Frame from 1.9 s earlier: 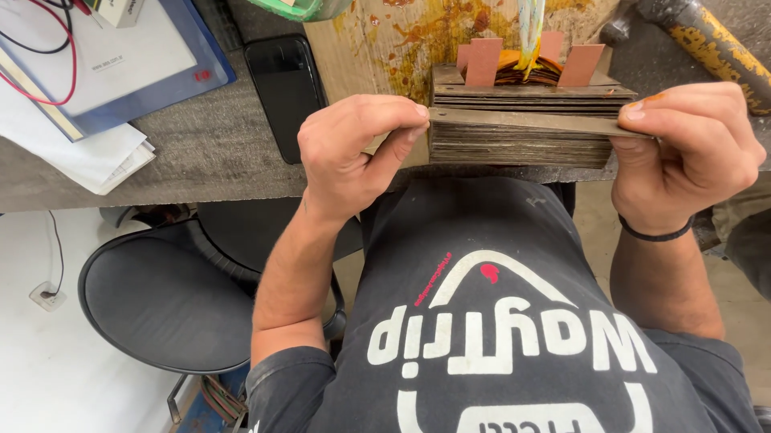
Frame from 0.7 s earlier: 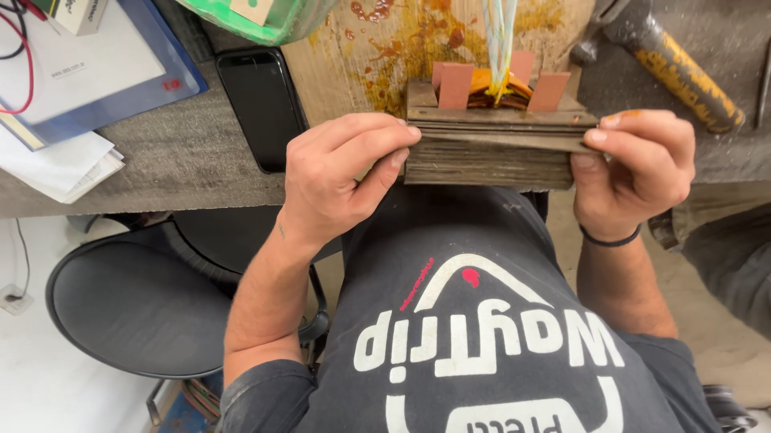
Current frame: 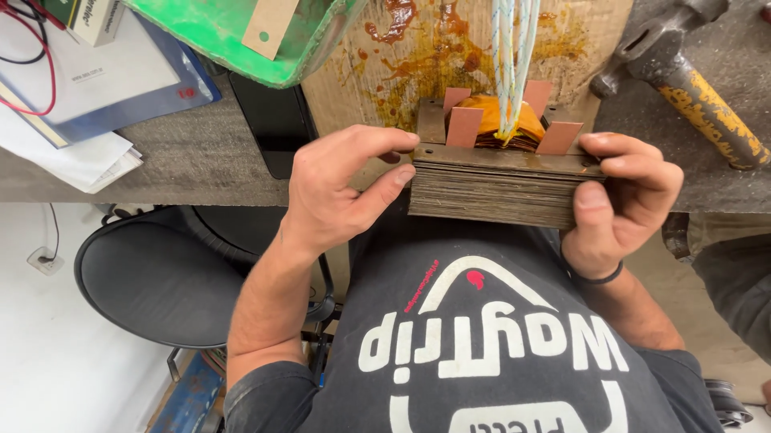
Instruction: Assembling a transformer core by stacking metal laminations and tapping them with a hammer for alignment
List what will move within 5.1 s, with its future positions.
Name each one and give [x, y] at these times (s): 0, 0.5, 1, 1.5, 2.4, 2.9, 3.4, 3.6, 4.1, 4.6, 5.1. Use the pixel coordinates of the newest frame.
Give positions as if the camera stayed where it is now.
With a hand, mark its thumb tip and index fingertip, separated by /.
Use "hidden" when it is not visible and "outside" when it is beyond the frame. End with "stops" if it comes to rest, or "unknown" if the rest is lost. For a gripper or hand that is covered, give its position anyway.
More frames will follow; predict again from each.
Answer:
laminated transformer core with coil: [500, 166] [504, 167] [506, 171] [503, 176] [500, 161] [525, 140] [519, 133] [513, 140] [518, 195] stops
metal lamination strip: hidden hidden hidden hidden hidden hidden hidden outside [588, 244] [584, 218] [569, 216]
left hand: [411, 164]/[411, 143] [409, 215]/[404, 164] [403, 229]/[406, 173] [401, 218]/[408, 181] [336, 199]/[328, 155] unknown
right hand: [595, 185]/[618, 171] [597, 210]/[609, 186] [587, 220]/[605, 185] [588, 216]/[603, 188] [606, 199]/[607, 179] [581, 140]/[595, 137] [586, 136]/[585, 140] [605, 141]/[598, 136] [616, 219]/[622, 201] [619, 196]/[618, 182] [621, 201]/[617, 188]

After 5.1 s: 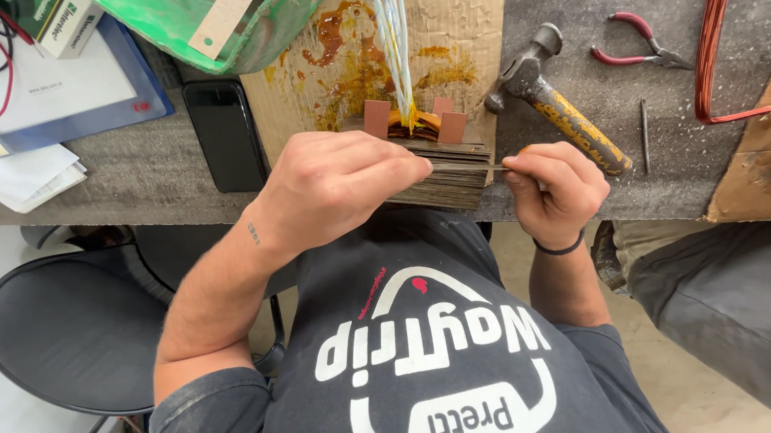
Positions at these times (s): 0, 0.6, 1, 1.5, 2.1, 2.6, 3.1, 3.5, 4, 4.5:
laminated transformer core with coil: [431, 159] [431, 159] [431, 159] [417, 175] [423, 171] [416, 174] [413, 172] [402, 177] [410, 174] [417, 169]
yellow-handled hammer: [557, 108] [557, 108] [557, 108] [557, 108] [557, 108] [557, 108] [588, 154] [470, 205] [471, 222] [506, 213]
metal lamination strip: [464, 167] [446, 170] [433, 167] [430, 176] [425, 177] [431, 182] hidden hidden hidden hidden
left hand: [404, 157]/[419, 170] [399, 166]/[400, 176] [371, 170]/[394, 172] [372, 181]/[387, 173] [376, 161]/[371, 155] [369, 163]/[376, 153] [365, 163]/[365, 101] [332, 160]/[364, 110] [337, 152]/[371, 115] [359, 162]/[373, 115]
right hand: [512, 169]/[510, 163] [498, 166]/[496, 165] [498, 171]/[505, 173] [499, 179]/[501, 162] [453, 180]/[493, 89] [531, 137]/[554, 99] [580, 178]/[561, 169] [476, 235]/[483, 205] [463, 243]/[480, 212] [510, 243]/[520, 226]

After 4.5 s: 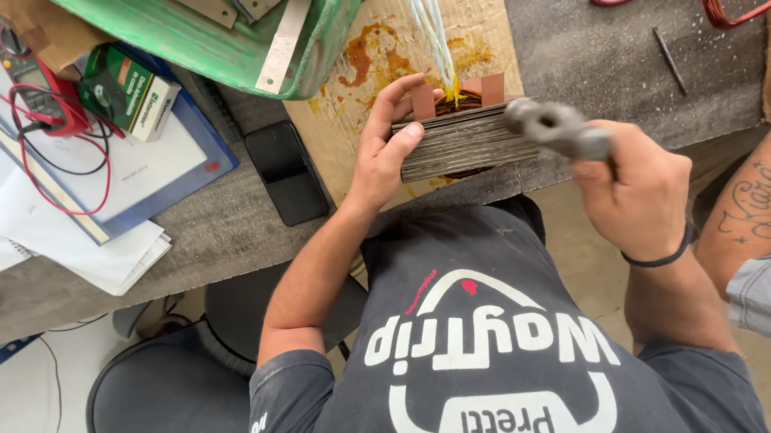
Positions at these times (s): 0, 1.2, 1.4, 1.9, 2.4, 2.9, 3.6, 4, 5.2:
yellow-handled hammer: [569, 135] [599, 147] [590, 140] [567, 153] [588, 171] [536, 155] [562, 58] [564, 52] [572, 53]
shiny metal lamination strip: [284, 43] [284, 43] [284, 43] [284, 43] [284, 43] [284, 43] [284, 43] [284, 43] [329, 13]
left hand: [417, 124]/[420, 79] [418, 119]/[420, 74] [417, 120]/[420, 75] [409, 123]/[412, 75] [432, 205]/[385, 133] [427, 197]/[392, 131] outside outside [277, 82]/[282, 64]
right hand: [586, 153]/[587, 144] [622, 130]/[589, 134] [601, 133]/[572, 139] [577, 141]/[554, 144] [563, 173]/[583, 143] [547, 154]/[539, 120] [555, 67]/[567, 44] [564, 42]/[563, 37] [581, 40]/[586, 26]

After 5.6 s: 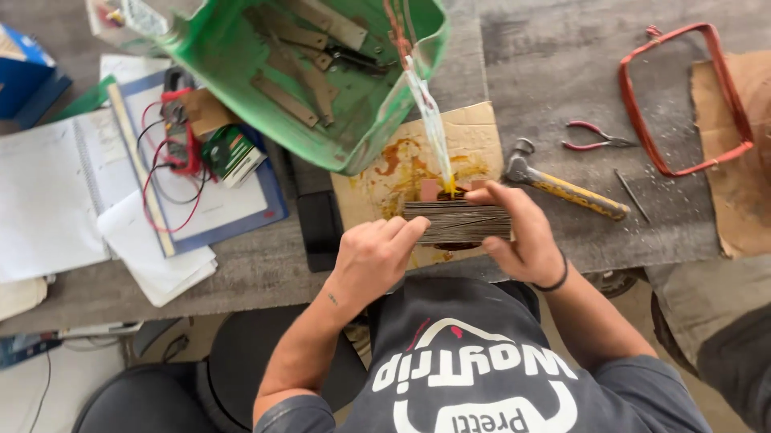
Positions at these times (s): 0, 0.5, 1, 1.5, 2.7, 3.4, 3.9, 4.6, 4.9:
shiny metal lamination strip: [415, 173] [477, 237] [457, 255] [452, 237] [459, 234] [444, 227] [477, 231] [494, 242] [485, 241]
pair of metal lamination strips: hidden hidden hidden hidden hidden [410, 219] [437, 228] [446, 261] [449, 266]
left hand: [412, 234]/[425, 224] [442, 241]/[449, 227] [441, 266]/[444, 251] [410, 241]/[421, 233] [271, 101]/[290, 91] [395, 218]/[398, 211] [408, 234]/[415, 229] [435, 274]/[447, 252] [436, 284]/[443, 257]
right hand: [488, 241]/[491, 179] [499, 252]/[478, 224] [486, 264]/[474, 251] [500, 247]/[490, 236] [498, 227]/[489, 222] [479, 236]/[468, 226] [479, 241]/[470, 230] [490, 261]/[488, 242] [497, 253]/[498, 216]

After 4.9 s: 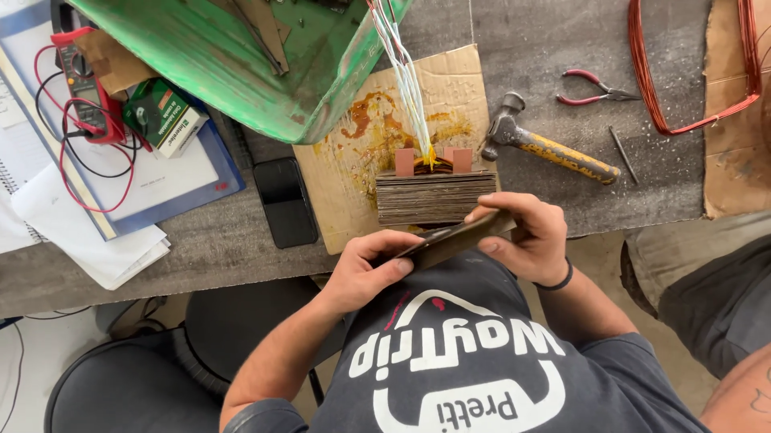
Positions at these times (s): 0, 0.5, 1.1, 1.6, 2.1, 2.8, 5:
shiny metal lamination strip: [470, 233] [505, 88] [446, 97] [446, 97] [446, 97] [446, 97] hidden
pair of metal lamination strips: [428, 247] [357, 232] [429, 258] [420, 184] [420, 184] [424, 186] hidden
metal lamination strip: hidden [512, 88] [465, 100] [465, 100] [465, 100] [465, 100] hidden
left hand: [414, 267]/[421, 237] [369, 261]/[368, 227] [424, 270]/[426, 266] [363, 199]/[367, 190] [358, 186]/[364, 184] [377, 183]/[374, 188] [463, 158]/[463, 165]
right hand: [482, 239]/[484, 195] [553, 83]/[558, 93] [435, 262]/[423, 241] [476, 191]/[474, 187] [475, 187]/[474, 182] [473, 185]/[473, 180] unknown

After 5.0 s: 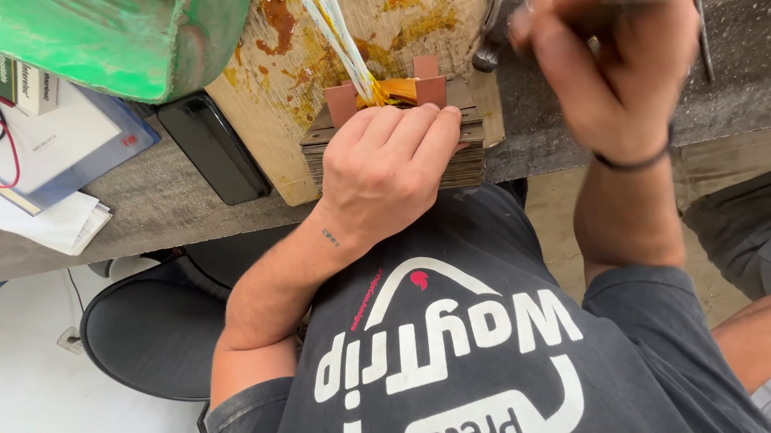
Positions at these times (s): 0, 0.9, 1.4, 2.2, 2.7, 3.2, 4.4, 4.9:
shiny metal lamination strip: hidden [599, 33] [491, 59] stops
pair of metal lamination strips: hidden hidden hidden [475, 150] [464, 149] [452, 148] [442, 139] [429, 144]
metal lamination strip: hidden [600, 44] [526, 252] [469, 141] [478, 150] [462, 143] [490, 127] [463, 134]
left hand: [443, 110]/[446, 117] [443, 108]/[440, 125] [437, 109]/[441, 124] [442, 108]/[437, 125] [445, 142]/[467, 140] [409, 134]/[434, 136] [389, 153]/[399, 142] [358, 161]/[362, 163]

